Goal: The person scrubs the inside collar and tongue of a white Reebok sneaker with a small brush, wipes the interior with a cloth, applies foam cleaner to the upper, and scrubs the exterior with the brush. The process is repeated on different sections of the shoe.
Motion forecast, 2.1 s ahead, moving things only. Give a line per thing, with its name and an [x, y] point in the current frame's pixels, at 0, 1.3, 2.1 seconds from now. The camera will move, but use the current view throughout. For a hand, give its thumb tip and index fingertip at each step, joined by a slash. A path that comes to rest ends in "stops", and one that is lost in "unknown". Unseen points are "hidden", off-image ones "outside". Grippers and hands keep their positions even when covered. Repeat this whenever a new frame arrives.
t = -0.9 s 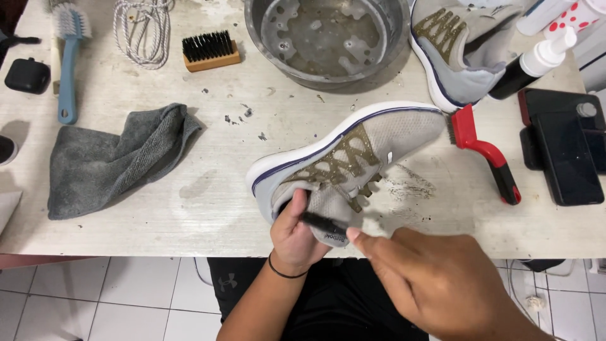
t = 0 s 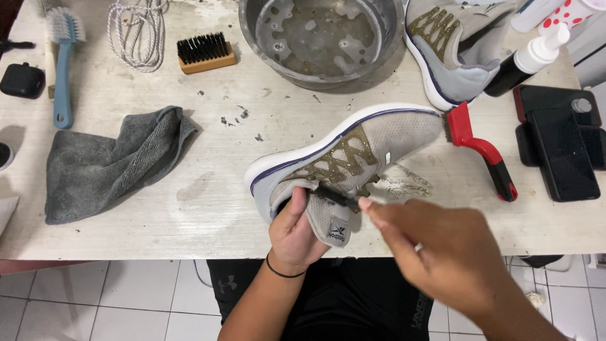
small black brush: [339, 199] [344, 216] [334, 211]
left hand: [298, 188]/[332, 163] [300, 189]/[340, 163] [277, 193]/[328, 161]
right hand: [377, 221]/[368, 218] [372, 243]/[367, 240] [371, 228]/[359, 223]

